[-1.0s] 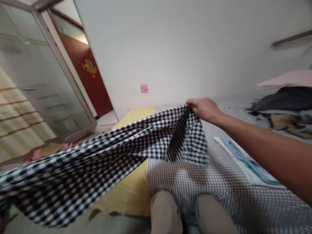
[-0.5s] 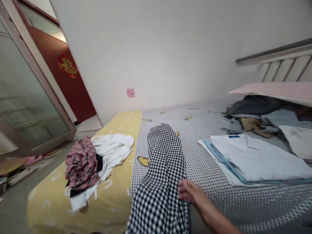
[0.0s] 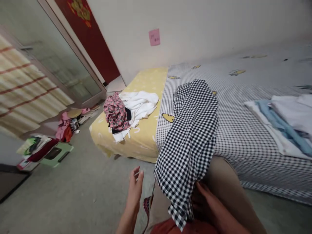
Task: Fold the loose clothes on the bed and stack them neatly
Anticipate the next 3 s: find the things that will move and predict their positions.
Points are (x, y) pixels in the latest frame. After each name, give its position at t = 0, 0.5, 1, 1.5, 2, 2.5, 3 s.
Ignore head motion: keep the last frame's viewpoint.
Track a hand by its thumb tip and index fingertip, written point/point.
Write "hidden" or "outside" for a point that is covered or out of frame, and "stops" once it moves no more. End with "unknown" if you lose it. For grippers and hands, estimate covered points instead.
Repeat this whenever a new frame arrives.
black and white checkered pants: (189, 143) (188, 143) (191, 136) (196, 143) (197, 142) (197, 142) (195, 145)
left hand: (141, 170)/(141, 169) (174, 207)/(174, 183) unknown
right hand: (195, 181)/(191, 180) (196, 201)/(185, 188) (202, 225)/(189, 204) (199, 203)/(188, 189) (197, 192)/(192, 189) (205, 181)/(188, 197) (198, 206)/(197, 182)

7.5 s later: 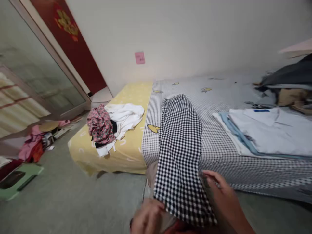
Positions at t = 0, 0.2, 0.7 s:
right hand: (204, 175)/(200, 172) (172, 206)/(168, 191) (194, 174)/(194, 174)

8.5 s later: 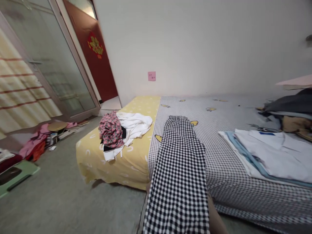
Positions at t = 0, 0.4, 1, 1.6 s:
black and white checkered pants: hidden (177, 163) (176, 157) (176, 157)

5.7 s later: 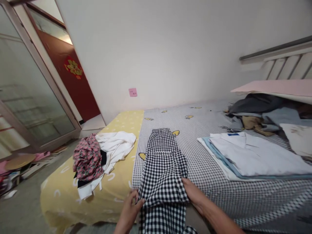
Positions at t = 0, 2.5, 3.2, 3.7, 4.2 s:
right hand: (174, 181)/(169, 178) (188, 191)/(179, 187) (168, 168)/(167, 167) (167, 164)/(168, 157) (168, 165)/(167, 162)

